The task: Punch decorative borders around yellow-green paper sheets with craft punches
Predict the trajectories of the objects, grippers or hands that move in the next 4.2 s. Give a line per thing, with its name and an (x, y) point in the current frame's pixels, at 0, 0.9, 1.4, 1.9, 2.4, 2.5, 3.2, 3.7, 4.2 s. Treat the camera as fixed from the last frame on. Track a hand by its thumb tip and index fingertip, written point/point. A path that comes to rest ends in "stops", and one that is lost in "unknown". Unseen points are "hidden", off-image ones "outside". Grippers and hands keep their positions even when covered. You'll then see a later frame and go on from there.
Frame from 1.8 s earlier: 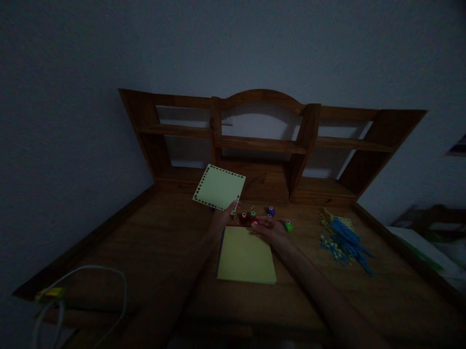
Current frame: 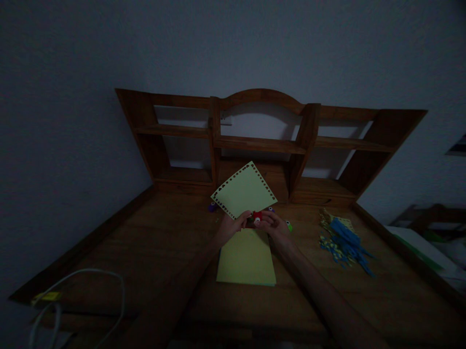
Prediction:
yellow-green paper sheet with punched border: (244, 192) (253, 195) (254, 196) (254, 196) (256, 198) (255, 197) (252, 202) (246, 192) (245, 191)
left hand: (249, 212)/(245, 224) (251, 215)/(251, 215) (252, 216)/(252, 217) (254, 217)/(253, 218) (255, 218)/(254, 221) (256, 218)/(254, 220) (252, 215)/(254, 216) (244, 208)/(245, 217) (243, 208)/(243, 212)
right hand: (257, 224)/(260, 215) (261, 219)/(258, 220) (262, 219)/(261, 221) (264, 218)/(262, 220) (265, 219)/(263, 220) (265, 218)/(264, 222) (263, 220)/(264, 224) (260, 224)/(257, 222) (259, 221)/(255, 222)

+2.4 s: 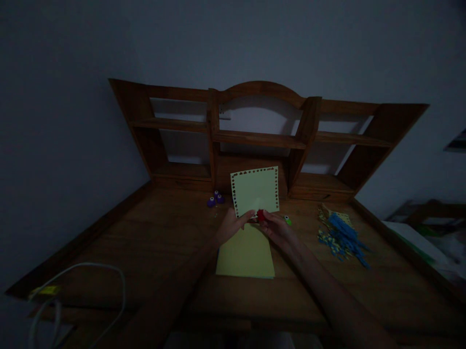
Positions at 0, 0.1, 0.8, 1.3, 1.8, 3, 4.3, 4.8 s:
yellow-green paper sheet with punched border: (255, 192) (255, 192) (251, 197) (246, 186) (244, 186) (234, 183) (213, 180) (221, 179)
red craft punch: (261, 216) (261, 216) (261, 216) (259, 219) (257, 218) (257, 225) (248, 218) (248, 218)
left hand: (254, 212)/(253, 215) (255, 212)/(253, 215) (251, 210)/(253, 210) (243, 203)/(244, 212) (242, 202)/(242, 207) (235, 198)/(237, 204) (217, 191)/(225, 194) (220, 193)/(231, 200)
right hand: (264, 213)/(262, 215) (265, 213)/(263, 216) (262, 215)/(263, 219) (259, 218)/(256, 216) (259, 216)/(254, 216) (256, 217)/(258, 226) (257, 224)/(248, 214) (257, 223)/(248, 214)

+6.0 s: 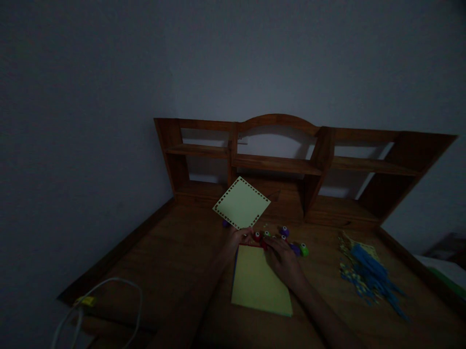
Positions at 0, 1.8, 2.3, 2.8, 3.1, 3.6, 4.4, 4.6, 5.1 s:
yellow-green paper sheet with punched border: (242, 204) hidden (250, 202) (208, 204) (196, 209) (199, 207) stops
purple craft punch: (226, 224) (226, 224) (226, 224) (226, 224) (226, 224) (226, 224) (230, 219) (231, 218) (234, 215)
right hand: (272, 250)/(263, 240) (272, 250)/(263, 240) (272, 250)/(264, 241) (273, 250)/(264, 240) (274, 249)/(265, 242) (273, 250)/(265, 240) (227, 223)/(228, 220) (227, 224)/(228, 220) (235, 216)/(236, 210)

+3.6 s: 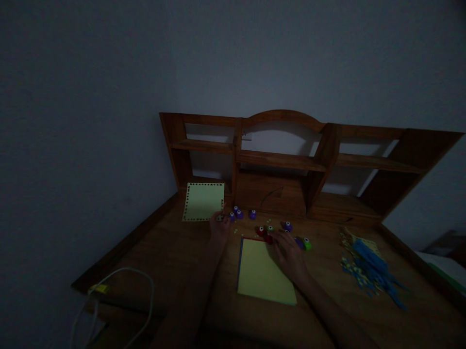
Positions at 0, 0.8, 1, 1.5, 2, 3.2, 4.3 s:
yellow-green paper sheet with punched border: (204, 202) (200, 202) (200, 201) (202, 200) hidden (266, 210) (267, 210)
purple craft punch: (232, 217) (235, 213) (236, 212) (238, 210) (287, 223) (288, 234) (287, 235)
right hand: (277, 244)/(269, 234) (231, 218)/(232, 215) (231, 219)/(232, 215) (239, 211)/(240, 205) (285, 229)/(285, 220) (284, 239)/(290, 236) (283, 240)/(289, 236)

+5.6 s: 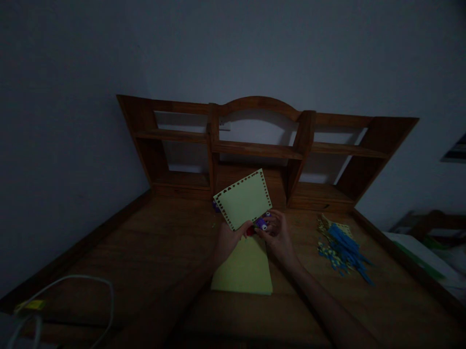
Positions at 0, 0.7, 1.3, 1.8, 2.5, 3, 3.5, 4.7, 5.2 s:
yellow-green paper sheet with punched border: (243, 200) (245, 200) (247, 201) (249, 202) (252, 204) (251, 205) (250, 207) (246, 200) (247, 200)
left hand: (249, 223)/(246, 229) (250, 223)/(246, 230) (251, 224)/(247, 229) (252, 225)/(249, 228) (253, 228)/(252, 228) (256, 230)/(253, 232) (251, 224)/(252, 226) (248, 221)/(247, 229) (248, 221)/(247, 229)
right hand: (258, 230)/(270, 212) (259, 229)/(278, 205) (260, 229)/(263, 219) (265, 226)/(266, 223) (263, 226)/(264, 230) (264, 228)/(266, 230) (264, 226)/(266, 230) (259, 230)/(259, 223) (258, 231)/(259, 223)

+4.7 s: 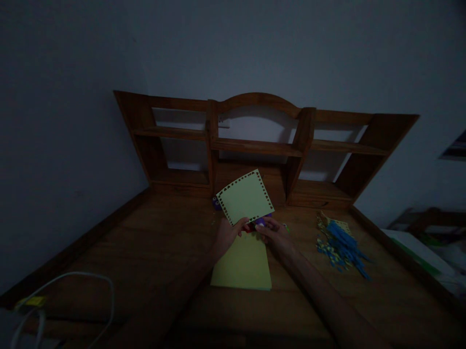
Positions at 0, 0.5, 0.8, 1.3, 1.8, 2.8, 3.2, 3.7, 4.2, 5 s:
left hand: (247, 218)/(246, 226) (248, 218)/(246, 226) (248, 218)/(246, 224) (247, 218)/(246, 224) (248, 219)/(247, 226) (249, 222)/(247, 223) (249, 222)/(248, 222) (249, 222)/(248, 221) (251, 222)/(251, 229) (251, 223)/(248, 236)
right hand: (258, 227)/(259, 220) (257, 228)/(259, 220) (257, 229)/(258, 222) (256, 230)/(258, 223) (256, 229)/(257, 223) (264, 223)/(266, 227) (264, 222)/(267, 227) (264, 223)/(267, 227) (264, 223)/(264, 223) (259, 229)/(258, 223)

